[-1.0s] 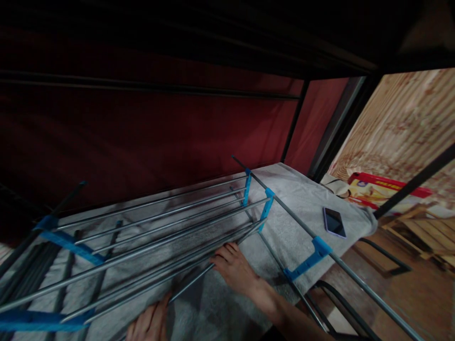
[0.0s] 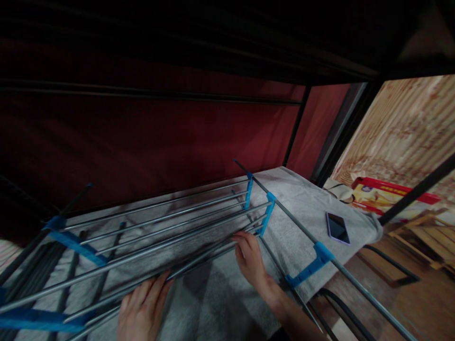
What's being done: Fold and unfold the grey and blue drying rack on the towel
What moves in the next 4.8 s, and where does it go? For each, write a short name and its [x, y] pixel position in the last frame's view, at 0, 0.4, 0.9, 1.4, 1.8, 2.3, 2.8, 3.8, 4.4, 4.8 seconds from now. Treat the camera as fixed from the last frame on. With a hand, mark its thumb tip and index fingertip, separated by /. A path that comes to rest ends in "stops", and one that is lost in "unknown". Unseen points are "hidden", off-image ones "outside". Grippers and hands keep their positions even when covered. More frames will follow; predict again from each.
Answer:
grey and blue drying rack: [174, 240] [174, 238] [177, 237] [181, 239] [181, 239] [173, 246] [168, 252] [172, 249] [174, 247] [177, 248]
grey metal rod: [196, 262] [187, 258] [187, 256] [190, 255] [182, 258] [184, 267] [174, 270] stops
left hand: [167, 290]/[169, 273] [165, 277]/[168, 263] [165, 269]/[167, 257] [169, 269]/[171, 260] [168, 273]/[167, 260] outside/[28, 317] outside/[42, 314] outside/[51, 313] outside/[52, 313] outside/[45, 314]
right hand: [240, 247]/[232, 240] [269, 225]/[270, 210] [267, 225]/[269, 210] [237, 255]/[229, 242] [211, 251]/[199, 246] [216, 250]/[204, 246] [193, 263]/[183, 260] [160, 274]/[145, 270] [157, 275]/[148, 273] [159, 277]/[141, 274]

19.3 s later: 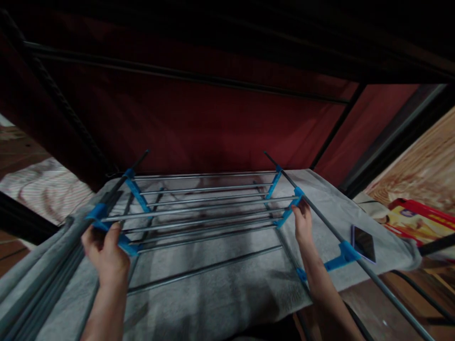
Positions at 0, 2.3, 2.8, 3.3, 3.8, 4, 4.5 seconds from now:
grey metal rod: [212, 265] [211, 273] [211, 266] [217, 265] [221, 273] [222, 275] [223, 283]
left hand: [120, 224]/[106, 224] [157, 276]/[158, 263] [186, 278]/[191, 270] [189, 282]/[190, 272] [187, 296]/[188, 282] [188, 298]/[190, 284] [187, 308]/[192, 291]

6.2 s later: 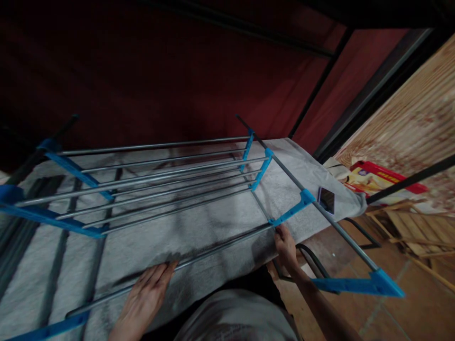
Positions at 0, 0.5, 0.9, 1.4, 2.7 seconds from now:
grey and blue drying rack: [181, 174] [183, 185] [183, 185] [179, 188] [179, 189]
grey metal rod: [193, 259] [205, 257] [199, 260] [204, 257] [207, 260]
left hand: [162, 282]/[176, 264] [171, 282]/[182, 265] [140, 308]/[145, 297] [80, 327]/[79, 320] [84, 333]/[86, 318]

